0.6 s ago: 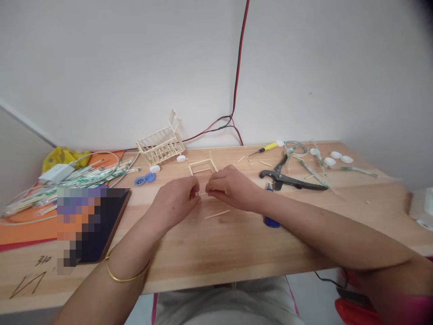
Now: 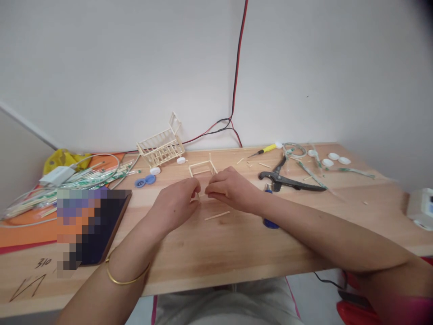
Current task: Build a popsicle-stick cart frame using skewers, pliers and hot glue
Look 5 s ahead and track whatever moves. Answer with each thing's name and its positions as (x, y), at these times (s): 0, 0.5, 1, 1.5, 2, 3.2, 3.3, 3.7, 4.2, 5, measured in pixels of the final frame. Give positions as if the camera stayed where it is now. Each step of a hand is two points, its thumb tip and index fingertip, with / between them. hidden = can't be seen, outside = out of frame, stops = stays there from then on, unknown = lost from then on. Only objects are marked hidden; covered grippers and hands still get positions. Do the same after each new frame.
small rectangular skewer frame: (203, 176) (203, 175) (209, 181) (211, 181) (211, 179) (214, 173) (214, 174) (218, 174) stops
left hand: (191, 200)/(196, 197) (191, 201)/(196, 196) (194, 200)/(204, 199) (197, 202)/(200, 203) (203, 195)/(201, 205) (207, 186)/(204, 197) (208, 190)/(208, 199) (219, 199)/(215, 203) (222, 205)/(220, 215) (226, 210)/(211, 223)
right hand: (209, 194)/(209, 197) (211, 197)/(203, 186) (235, 177)/(239, 179) (253, 162)/(254, 165) (269, 158)/(276, 172) (241, 193)/(243, 193) (238, 196)/(246, 196) (225, 202)/(240, 204) (230, 196)/(242, 199) (228, 214)/(233, 220)

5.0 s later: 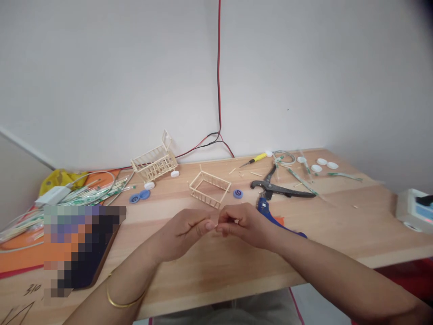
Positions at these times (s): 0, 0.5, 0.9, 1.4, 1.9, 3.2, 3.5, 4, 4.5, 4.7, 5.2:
left hand: (213, 223)/(199, 237) (220, 225)/(206, 238) (223, 230)/(212, 236) (229, 241)/(218, 243) (206, 216)/(196, 231) (212, 215)/(204, 222) (210, 214)/(194, 226) (185, 194)/(181, 195) (189, 195)/(192, 192) stops
right hand: (218, 227)/(224, 232) (219, 226)/(239, 227) (221, 227)/(226, 233) (220, 235)/(234, 246) (236, 232)/(243, 234) (247, 198)/(256, 202) (260, 188)/(274, 202) (243, 187)/(249, 188) (238, 189)/(234, 188) (234, 188)/(232, 187) (232, 191)/(231, 191)

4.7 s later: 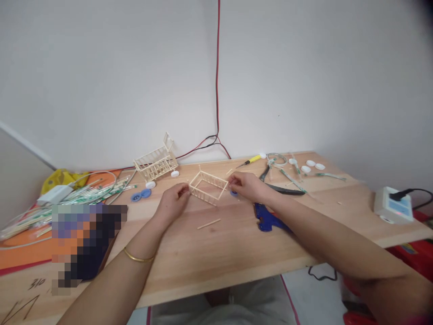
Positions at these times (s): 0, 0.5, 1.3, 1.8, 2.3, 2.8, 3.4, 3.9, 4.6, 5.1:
small rectangular skewer frame: (208, 187) (207, 188) (195, 192) (193, 192) (196, 190) (196, 187) (198, 188) (201, 194) stops
left hand: (189, 193)/(192, 193) (189, 191)/(190, 192) (180, 183)/(175, 177) (183, 182)/(179, 176) (188, 188)/(181, 180) (185, 184)/(182, 179) (184, 180)/(184, 173) (187, 208)/(191, 190) (190, 211)/(195, 209) (188, 211)/(195, 202)
right hand: (231, 187)/(229, 186) (229, 189)/(228, 189) (213, 207)/(217, 206) (212, 214)/(218, 211) (220, 190)/(219, 184) (214, 190)/(213, 188) (211, 199)/(214, 192) (215, 207)/(218, 199) (216, 207)/(218, 199) (222, 222)/(220, 222)

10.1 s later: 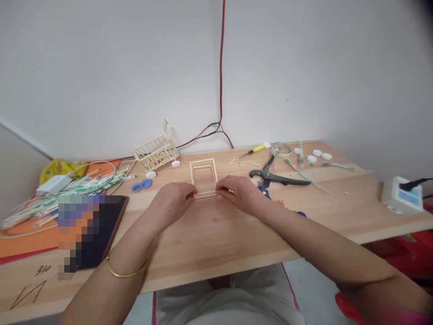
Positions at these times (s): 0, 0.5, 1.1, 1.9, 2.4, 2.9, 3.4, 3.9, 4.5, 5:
short wooden skewer piece: (206, 192) (207, 192) (206, 192) (207, 191) (208, 191) (207, 190) (207, 191) (207, 190) (205, 180) (216, 188)
blue hot glue gun: (265, 193) (265, 193) (265, 193) (272, 206) (272, 201) (250, 195) (250, 194) (253, 194) (258, 186) (234, 176)
left hand: (192, 197)/(197, 198) (192, 196)/(196, 198) (193, 196)/(194, 204) (192, 195)/(193, 201) (192, 195)/(193, 202) (195, 195)/(196, 200) (194, 195)/(197, 201) (194, 195)/(195, 201) (200, 190)/(200, 189) (214, 206)/(216, 201)
right hand: (220, 192)/(219, 195) (219, 191)/(219, 195) (218, 192)/(218, 194) (283, 210)/(277, 196) (265, 214)/(261, 210) (247, 200)/(250, 213) (246, 197)/(251, 211) (252, 199)/(254, 213) (244, 195)/(246, 202) (212, 194)/(221, 189)

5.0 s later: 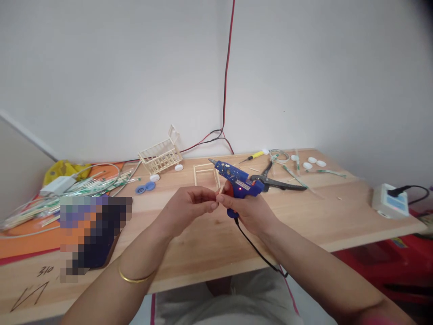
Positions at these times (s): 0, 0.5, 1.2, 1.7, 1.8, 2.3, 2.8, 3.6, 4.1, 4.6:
small rectangular skewer frame: (206, 177) (206, 177) (206, 177) (206, 177) (216, 178) (245, 166) (243, 166) (201, 189) (190, 204) (190, 205)
short wooden skewer piece: (221, 190) (192, 179) (196, 181) (197, 177) (201, 178) (208, 187) (207, 186) (189, 170) (179, 168) (185, 169)
blue hot glue gun: (238, 180) (238, 219) (238, 216) (232, 212) (244, 203) (270, 213) (265, 213) stops
left hand: (219, 208)/(220, 203) (196, 182)/(193, 187) (201, 185)/(198, 189) (200, 185)/(198, 186) (199, 189)/(200, 189) (204, 191)/(206, 192) (203, 190)/(205, 191) (183, 177)/(186, 176) (176, 174)/(178, 173) (181, 176)/(183, 176)
right hand: (218, 196)/(225, 191) (228, 229)/(231, 224) (225, 223)/(232, 222) (231, 224)/(239, 216) (242, 219)/(250, 209) (272, 228)/(268, 216) (258, 161)/(262, 167) (218, 218)/(205, 208) (210, 242)/(199, 234) (213, 206)/(208, 195)

